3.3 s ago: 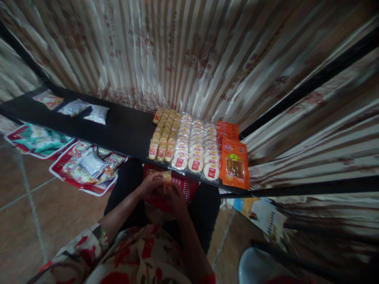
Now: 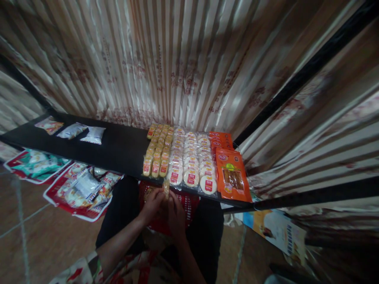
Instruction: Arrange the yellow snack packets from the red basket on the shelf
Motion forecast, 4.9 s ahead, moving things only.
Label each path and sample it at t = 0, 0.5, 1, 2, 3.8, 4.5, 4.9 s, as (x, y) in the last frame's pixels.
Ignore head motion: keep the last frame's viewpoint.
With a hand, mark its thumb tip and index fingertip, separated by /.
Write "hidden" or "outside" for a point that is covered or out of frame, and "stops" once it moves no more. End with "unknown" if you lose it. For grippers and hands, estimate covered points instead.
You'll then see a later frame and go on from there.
yellow snack packet: (166, 188) (164, 189) (161, 188) (137, 172) (135, 147) (145, 135) (148, 132)
left hand: (165, 193)/(167, 193) (161, 192)/(166, 194) (158, 194)/(161, 194) (134, 176)/(137, 174) (134, 152)/(133, 149) (142, 143)/(142, 138) (145, 140)/(146, 135)
right hand: (170, 199)/(169, 191) (164, 199)/(166, 192) (161, 199)/(164, 191) (138, 181)/(139, 176) (133, 150)/(135, 146) (141, 142)/(139, 142) (143, 138)/(141, 141)

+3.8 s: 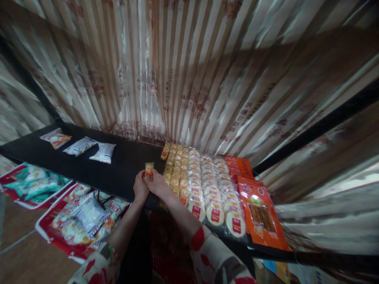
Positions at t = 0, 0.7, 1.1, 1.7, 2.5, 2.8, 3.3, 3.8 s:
yellow snack packet: (149, 171) (159, 159) (162, 156) (164, 156) (164, 156) (163, 158) stops
left hand: (147, 177)/(146, 172) (155, 166)/(155, 160) (159, 163)/(160, 156) (160, 162)/(161, 156) stops
right hand: (148, 176)/(149, 171) (156, 166)/(153, 165) (157, 161)/(156, 165) (158, 161)/(157, 164) (159, 157)/(157, 158) (163, 153)/(161, 148) (165, 153)/(163, 148) (165, 155)/(164, 150)

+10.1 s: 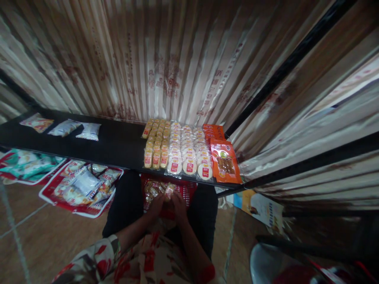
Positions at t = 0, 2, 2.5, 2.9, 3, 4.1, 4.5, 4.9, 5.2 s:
yellow snack packet: (169, 192) (164, 195) (163, 192) (162, 193) (162, 193) (156, 183) (151, 176) (140, 165) (138, 160)
right hand: (172, 194)/(171, 193) (170, 199)/(166, 196) (168, 197)/(164, 194) (166, 198)/(164, 197) (165, 198)/(163, 197) (158, 189)/(159, 191) (153, 182)/(153, 183) (144, 171)/(143, 170) (139, 168)/(139, 162)

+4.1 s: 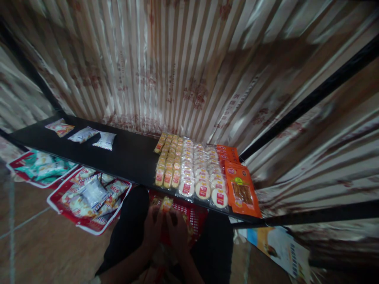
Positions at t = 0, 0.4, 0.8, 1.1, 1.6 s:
yellow snack packet: (166, 205) (162, 196) (153, 183) (150, 177) (146, 169)
left hand: (163, 209)/(161, 210) (158, 202)/(156, 201) (149, 187)/(148, 186) (148, 180)/(145, 179) (144, 173)/(142, 172)
right hand: (168, 213)/(168, 215) (164, 204)/(164, 205) (157, 191)/(155, 189) (151, 186)/(151, 179) (146, 176)/(144, 173)

